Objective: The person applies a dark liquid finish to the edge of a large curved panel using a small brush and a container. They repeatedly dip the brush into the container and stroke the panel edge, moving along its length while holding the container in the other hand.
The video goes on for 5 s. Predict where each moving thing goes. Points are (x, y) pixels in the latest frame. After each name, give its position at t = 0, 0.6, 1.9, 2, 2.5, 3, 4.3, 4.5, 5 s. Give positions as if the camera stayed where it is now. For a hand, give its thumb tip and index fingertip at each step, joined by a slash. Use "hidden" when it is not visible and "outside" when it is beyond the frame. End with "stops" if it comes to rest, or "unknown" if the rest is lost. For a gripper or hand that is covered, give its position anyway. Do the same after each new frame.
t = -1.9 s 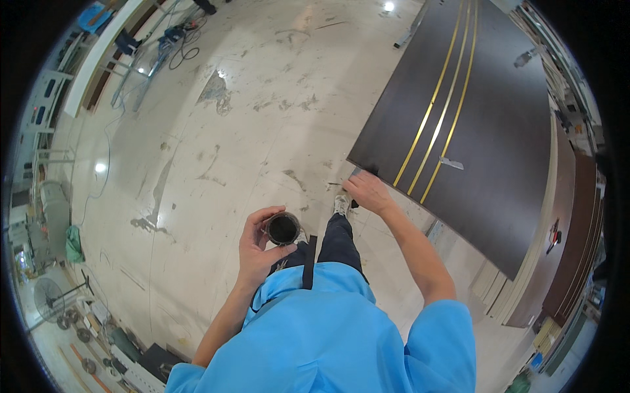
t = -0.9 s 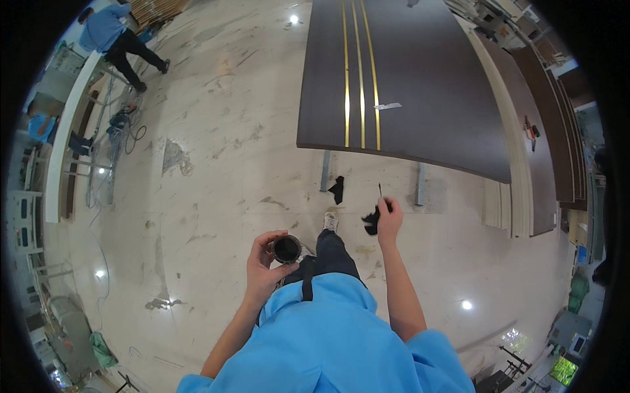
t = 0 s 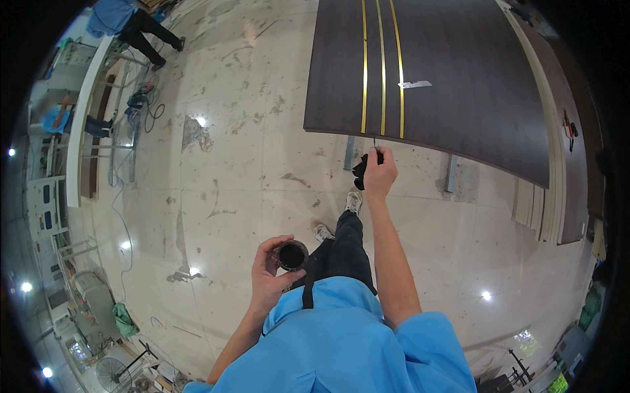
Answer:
cup of dark finish: (290, 255) (287, 252) (290, 246) (289, 246) (289, 245) (291, 243) (300, 235) stops
small thin brush: (375, 143) (375, 144) (392, 147) (394, 147) (400, 146) (395, 149) (421, 153) (432, 158) (429, 156)
black rag: (361, 172) (359, 172) (376, 176) (377, 176) (381, 175) (380, 178) (409, 182) (416, 183) (414, 184)
left hand: (304, 274)/(285, 239) (301, 271)/(283, 236) (302, 267)/(286, 230) (302, 266)/(286, 229) (301, 264)/(285, 228) (303, 265)/(286, 227) (310, 258)/(298, 217) stops
right hand: (372, 148)/(374, 149) (372, 149)/(372, 149) (391, 151)/(391, 151) (391, 151)/(391, 151) (392, 152)/(392, 151) (394, 155)/(396, 153) (426, 160)/(427, 162) (429, 162)/(430, 163) (432, 162)/(432, 161)

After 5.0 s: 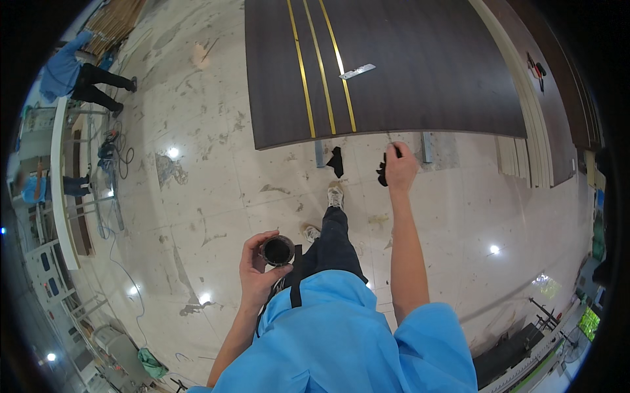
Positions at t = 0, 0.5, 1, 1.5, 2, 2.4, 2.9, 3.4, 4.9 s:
cup of dark finish: (277, 251) (277, 249) (277, 248) (277, 245) (276, 242) (277, 239) (269, 247) (262, 262) (201, 151)
small thin brush: (390, 140) (396, 139) (374, 138) (402, 138) (423, 139) (401, 141) (453, 104) (307, 118) (247, 79)
black rag: (382, 171) (384, 169) (368, 172) (386, 168) (405, 165) (390, 170) (452, 123) (352, 140) (246, 105)
right hand: (395, 145)/(395, 143) (389, 145)/(389, 143) (384, 145)/(383, 144) (395, 144)/(395, 141) (418, 144)/(419, 144) (403, 144)/(403, 145) (454, 110)/(456, 109) (318, 122)/(320, 118) (249, 91)/(249, 92)

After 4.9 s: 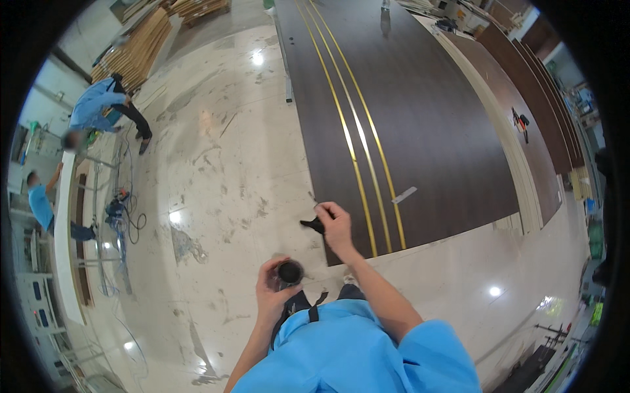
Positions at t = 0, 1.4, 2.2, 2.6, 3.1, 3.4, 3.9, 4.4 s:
cup of dark finish: (288, 274) (291, 110) (241, 48) (230, 32) (233, 8) outside outside outside
small thin brush: (314, 198) (301, 94) (246, 40) (231, 26) (232, 5) outside outside outside
black rag: (314, 224) (415, 221) (368, 104) (309, 30) (314, 8) (315, 8) outside (317, 8)
silver utility blade: (405, 195) (412, 213) (385, 96) (319, 24) outside hidden hidden hidden
small white glue bottle: hidden outside outside outside outside (319, 0) outside (324, 4)
left hand: (303, 287)/(284, 259) (281, 126)/(299, 99) (236, 58)/(244, 45) (230, 37)/(230, 28) (236, 9)/(233, 6) (243, 1)/outside outside outside
right hand: (317, 211)/(316, 211) (407, 211)/(416, 220) (376, 97)/(380, 98) (311, 22)/(318, 26) (314, 2)/(328, 0) (318, 2)/(327, 2) outside (323, 6)/(330, 8)

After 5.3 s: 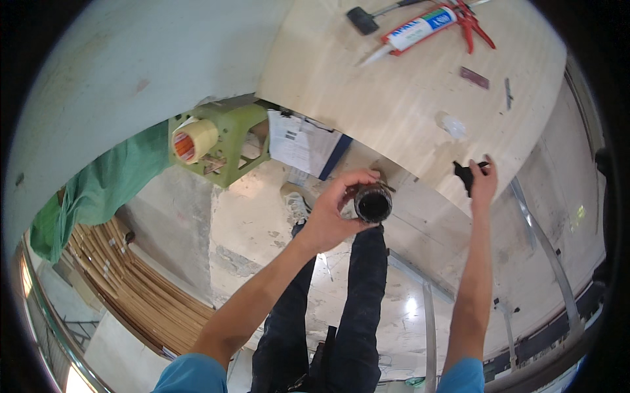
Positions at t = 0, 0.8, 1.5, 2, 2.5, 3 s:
cup of dark finish: (372, 203) (328, 216) (281, 242) (273, 328) outside outside
small thin brush: (387, 187) (333, 209) (292, 227) hidden hidden hidden
black rag: (465, 175) (363, 216) (332, 181) (417, 128) outside hidden
silver utility blade: (487, 159) (480, 143) stops
blue clipboard with papers: (306, 144) (306, 144) (302, 163) (322, 41) stops
left hand: (374, 225)/(371, 180) (325, 238)/(335, 195) (286, 264)/(284, 224) (284, 347)/(275, 309) outside outside
right hand: (470, 163)/(483, 157) (344, 193)/(335, 186) (331, 168)/(337, 171) (419, 77)/(429, 74) outside unknown

